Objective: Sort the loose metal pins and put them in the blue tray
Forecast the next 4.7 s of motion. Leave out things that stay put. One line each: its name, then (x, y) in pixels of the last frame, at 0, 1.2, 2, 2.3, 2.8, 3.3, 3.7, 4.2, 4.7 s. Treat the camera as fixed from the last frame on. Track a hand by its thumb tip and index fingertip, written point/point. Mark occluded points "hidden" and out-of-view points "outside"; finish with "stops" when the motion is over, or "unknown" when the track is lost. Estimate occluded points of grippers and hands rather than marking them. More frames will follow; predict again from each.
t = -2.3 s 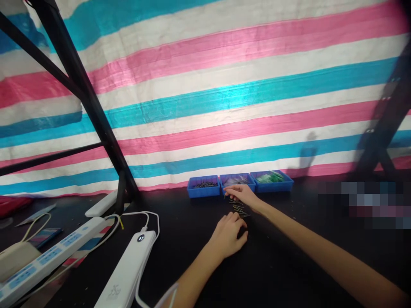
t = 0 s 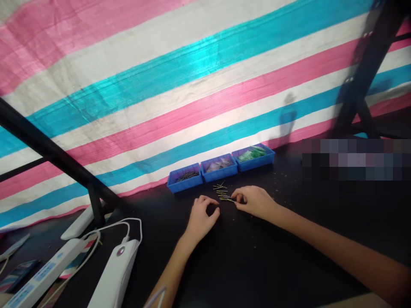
thin metal pin: (231, 201) (224, 200) (225, 201) (223, 200) (222, 196) (223, 200) (227, 185) (210, 173) hidden
left hand: (218, 209)/(219, 207) (224, 203)/(222, 196) (227, 206)/(226, 206) (221, 201)/(221, 204) (221, 202)/(220, 198) (229, 208)/(227, 204) (214, 201)/(213, 200) (204, 202)/(205, 202) (204, 202)/(205, 201)
right hand: (238, 203)/(232, 200) (233, 203)/(232, 202) (226, 212)/(226, 212) (225, 206)/(225, 207) (225, 197)/(224, 198) (226, 200)/(226, 200) (230, 188)/(228, 185) (211, 174)/(211, 175) (210, 192)/(207, 187)

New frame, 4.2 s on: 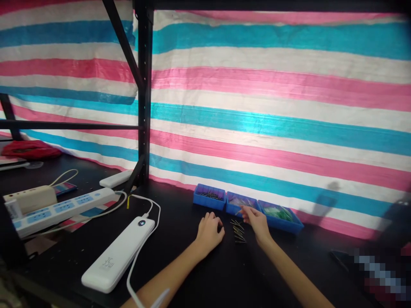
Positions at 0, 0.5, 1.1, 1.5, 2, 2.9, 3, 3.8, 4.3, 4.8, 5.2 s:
left hand: (223, 227)/(222, 228) (222, 228)/(222, 228) (240, 249)/(244, 246) (239, 248)/(243, 241) (241, 249)/(244, 243) (243, 248)/(247, 239) (243, 248)/(247, 244) (244, 243)/(244, 242) (249, 246)/(248, 246) (249, 240)/(246, 240) (247, 239)/(245, 239)
right hand: (243, 207)/(239, 208) (235, 222)/(231, 216) (252, 253)/(243, 246) (251, 249)/(242, 242) (252, 248)/(245, 247) (253, 250)/(250, 252) (253, 251)/(251, 254) (249, 248)/(249, 250) (249, 254)/(248, 254) (251, 247)/(248, 249) (255, 239)/(252, 239)

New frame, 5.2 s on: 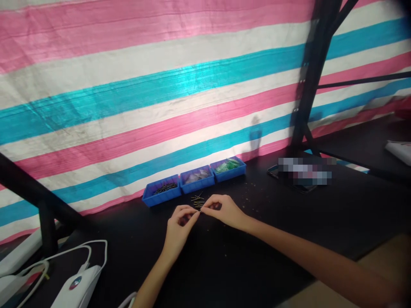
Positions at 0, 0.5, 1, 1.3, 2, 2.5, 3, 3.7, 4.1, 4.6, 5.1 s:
thin metal pin: (200, 210) (204, 202) (187, 197) hidden hidden hidden hidden hidden hidden hidden hidden
left hand: (198, 215)/(198, 214) (196, 214)/(197, 211) (200, 225)/(205, 224) (202, 228)/(206, 223) (205, 227)/(210, 225) (200, 225)/(202, 220) (198, 224)/(202, 224) (193, 217)/(198, 222) (194, 220)/(198, 212) (199, 224)/(201, 223) (200, 220)/(202, 222)
right hand: (203, 210)/(203, 211) (207, 202)/(207, 202) (185, 195)/(186, 198) (178, 197)/(174, 192) (208, 214)/(206, 212) (209, 210)/(210, 212) (212, 210)/(212, 211) (217, 200)/(210, 196) (209, 215)/(203, 209) (208, 221)/(203, 220) (207, 223)/(207, 224)

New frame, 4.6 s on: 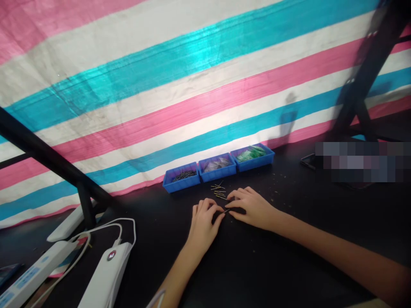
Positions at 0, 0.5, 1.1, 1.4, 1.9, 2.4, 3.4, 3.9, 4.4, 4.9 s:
thin metal pin: (226, 210) (228, 211) (225, 208) (225, 198) (203, 189) hidden hidden hidden hidden hidden
left hand: (223, 214)/(224, 213) (224, 210)/(226, 212) (229, 214)/(227, 211) (221, 208)/(217, 200) (227, 217)/(224, 217) (226, 219)/(224, 219) (217, 209)/(219, 203) (223, 212)/(223, 211) stops
right hand: (232, 211)/(227, 210) (232, 214)/(231, 214) (231, 207)/(227, 209) (231, 198)/(229, 197) (204, 190)/(204, 187) (215, 199)/(212, 197) (229, 209)/(225, 207) (229, 210)/(228, 212) stops

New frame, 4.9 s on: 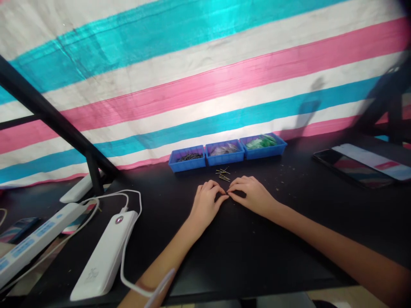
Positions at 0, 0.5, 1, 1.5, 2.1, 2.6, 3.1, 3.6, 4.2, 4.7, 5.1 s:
thin metal pin: (227, 194) (228, 192) (228, 190) (229, 189) (229, 186) (228, 185) (229, 183) (220, 171) hidden hidden hidden
left hand: (227, 196)/(225, 195) (226, 191)/(225, 193) (227, 191)/(225, 193) (229, 193)/(229, 191) (228, 189)/(228, 186) (227, 188)/(226, 185) (228, 193)/(228, 187) (218, 195)/(217, 188) (216, 195)/(217, 190) (207, 186)/(207, 184) (201, 184)/(202, 185)
right hand: (231, 193)/(229, 194) (231, 195)/(230, 196) (231, 192)/(230, 193) (231, 190)/(229, 190) (232, 192)/(229, 194) (233, 189)/(230, 190) (234, 185)/(232, 185) (222, 173)/(220, 171) (213, 170)/(209, 166) (238, 191)/(233, 187) (240, 196)/(234, 189)

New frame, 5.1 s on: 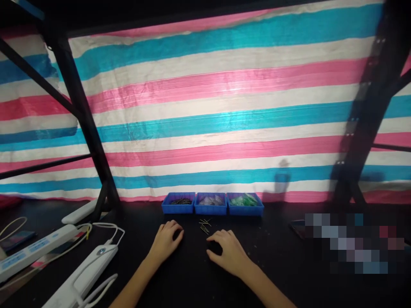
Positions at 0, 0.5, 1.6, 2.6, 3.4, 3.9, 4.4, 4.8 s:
thin metal pin: hidden hidden hidden (192, 214) (197, 210) (197, 207) (196, 209) (196, 211)
left hand: (182, 232)/(183, 233) (174, 229)/(175, 232) (182, 223)/(187, 223) (187, 213)/(193, 216) (196, 210)/(197, 211) (198, 210)/(200, 209) (195, 209)/(198, 212) (195, 209)/(196, 211)
right hand: (210, 252)/(207, 243) (214, 247)/(207, 247) (212, 231)/(209, 223) (207, 229)/(205, 226) (204, 211)/(204, 212) (199, 208)/(195, 200) (196, 212)/(194, 213) (198, 210)/(197, 215)

